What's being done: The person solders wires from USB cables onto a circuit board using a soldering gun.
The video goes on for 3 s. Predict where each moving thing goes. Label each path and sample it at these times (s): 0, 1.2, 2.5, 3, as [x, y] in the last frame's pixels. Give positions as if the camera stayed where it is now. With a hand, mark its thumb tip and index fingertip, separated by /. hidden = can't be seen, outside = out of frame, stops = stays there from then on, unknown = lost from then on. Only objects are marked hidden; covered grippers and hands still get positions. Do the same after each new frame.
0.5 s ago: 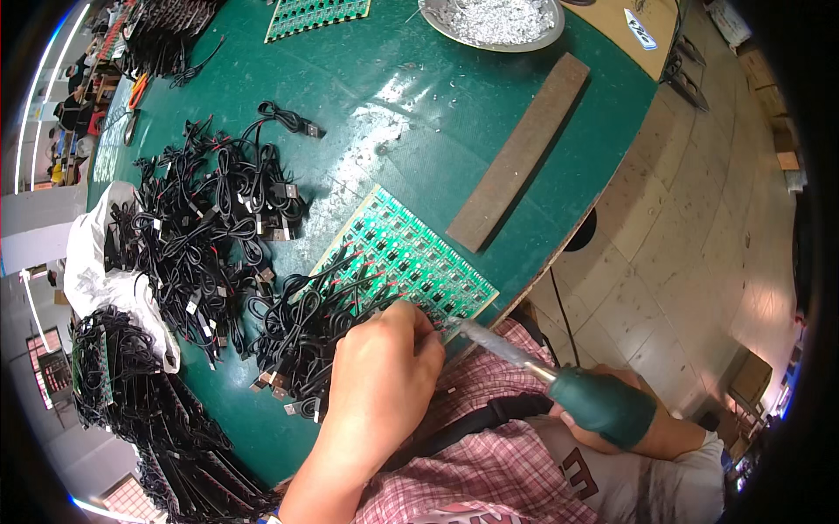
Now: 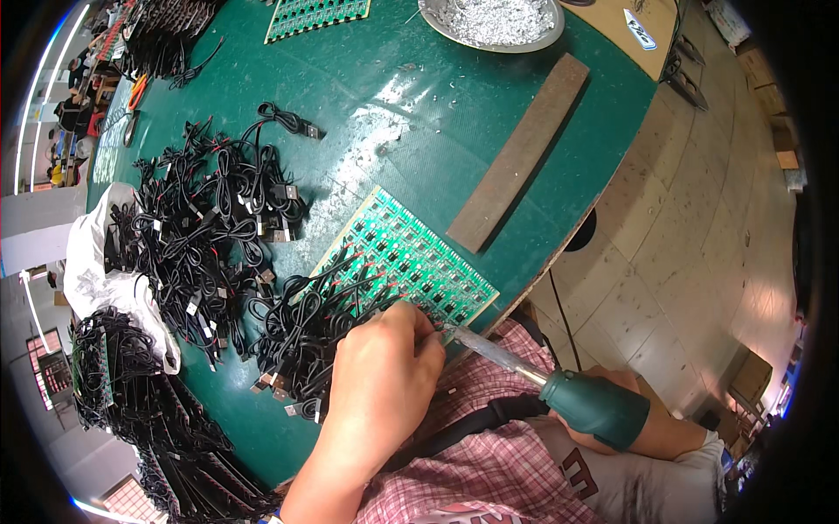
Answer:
green soldering gun: [585, 403] [591, 405] [607, 369] [541, 269]
left hand: [430, 340]/[418, 332] [438, 342]/[427, 338] [436, 379]/[433, 350] [400, 361]/[358, 301]
right hand: [556, 425]/[555, 398] [569, 417]/[561, 412] [558, 409]/[552, 384] [494, 342]/[488, 296]

